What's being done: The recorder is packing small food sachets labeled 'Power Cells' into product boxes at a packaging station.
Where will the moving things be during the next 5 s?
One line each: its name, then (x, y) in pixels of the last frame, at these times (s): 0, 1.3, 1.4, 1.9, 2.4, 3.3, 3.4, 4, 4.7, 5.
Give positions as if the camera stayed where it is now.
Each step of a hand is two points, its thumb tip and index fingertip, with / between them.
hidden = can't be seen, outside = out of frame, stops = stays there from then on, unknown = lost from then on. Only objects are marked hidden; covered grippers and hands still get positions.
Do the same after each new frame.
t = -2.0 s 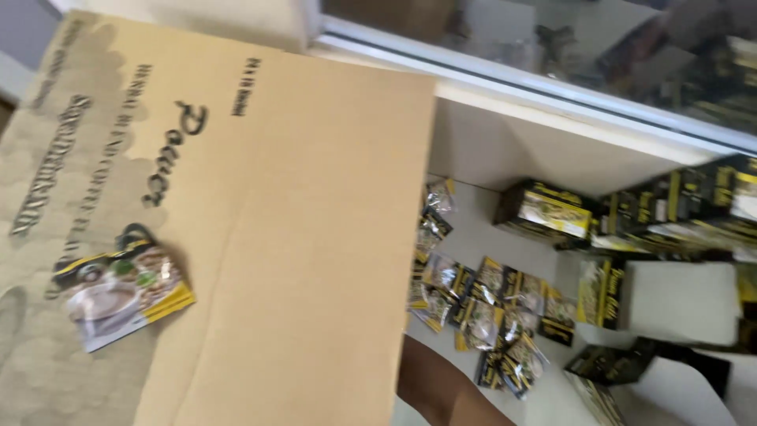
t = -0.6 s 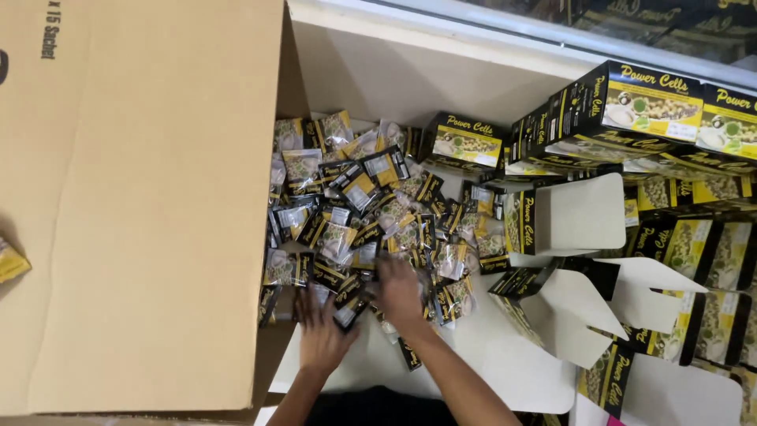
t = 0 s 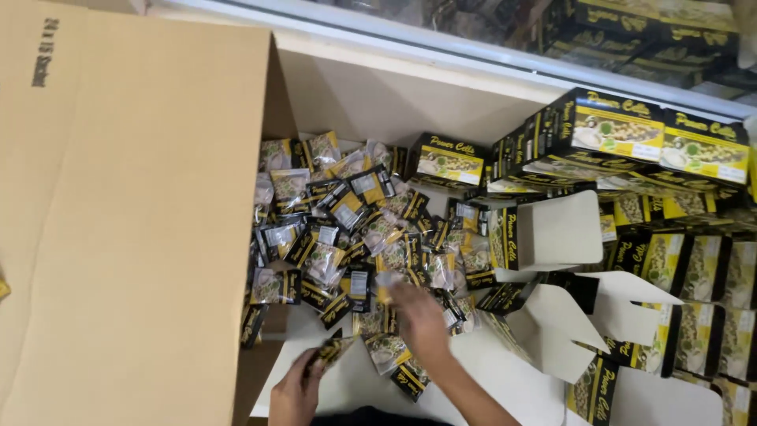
open Power Cells product box: (538, 325) (538, 325) (538, 325) (538, 325) (538, 325) (538, 325) (538, 325) (538, 325) (558, 327) (536, 342)
black and yellow sachet: (466, 218) (466, 218) (466, 218) (466, 226) (441, 265) hidden hidden hidden hidden hidden
left hand: (319, 365)/(311, 349) (318, 238)/(299, 219) (323, 244)/(309, 221) (335, 274)/(314, 258) (374, 285)/(369, 274) (382, 315)/(365, 286) (399, 351)/(384, 314) (370, 376)/(347, 346) (431, 367)/(426, 345) (429, 405)/(425, 368)
right hand: (398, 318)/(393, 292) (362, 311)/(365, 306) (363, 315)/(363, 309) (461, 241)/(468, 220) (466, 269)/(462, 264) (438, 320)/(466, 296) (432, 334)/(466, 313) (443, 270)/(473, 252) (535, 359)/(554, 345) (520, 382)/(523, 358)

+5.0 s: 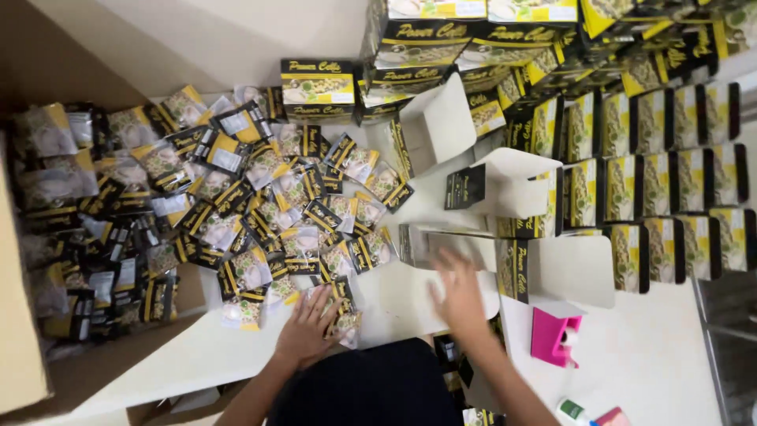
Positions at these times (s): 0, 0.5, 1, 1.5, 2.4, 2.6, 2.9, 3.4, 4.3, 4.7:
open Power Cells product box: (446, 248) (447, 242) (447, 244) (470, 254) (470, 254) (438, 249) (433, 245) (437, 251) (437, 251) (436, 242)
black and yellow sachet: (336, 292) (311, 293) (319, 310) (323, 294) (428, 256) hidden hidden hidden hidden hidden
black and yellow sachet: (344, 327) (357, 296) (379, 311) (378, 297) (459, 260) (424, 264) hidden hidden hidden hidden
black and yellow sachet: (337, 259) (337, 259) (337, 259) (337, 259) (337, 259) (337, 259) (337, 259) (334, 281) hidden hidden
black and yellow sachet: (373, 250) (373, 250) (373, 250) (373, 250) (373, 250) (373, 250) (373, 250) (372, 263) (482, 282) (436, 255)
left hand: (343, 326)/(337, 292) (334, 310)/(312, 283) (387, 233)/(388, 240) (351, 325)/(330, 294) (428, 275)/(434, 254) (426, 280)/(411, 261) (414, 272)/(419, 248) (345, 313)/(334, 281) (423, 273)/(429, 257) (428, 276)/(415, 264)
right hand: (426, 288)/(426, 264) (359, 328)/(365, 291) (490, 248)/(485, 246) (375, 325)/(381, 294) (476, 279)/(478, 260) (446, 270)/(433, 260) (440, 281)/(428, 262) (352, 294)/(359, 266) (500, 284)/(500, 272) (447, 262)/(442, 252)

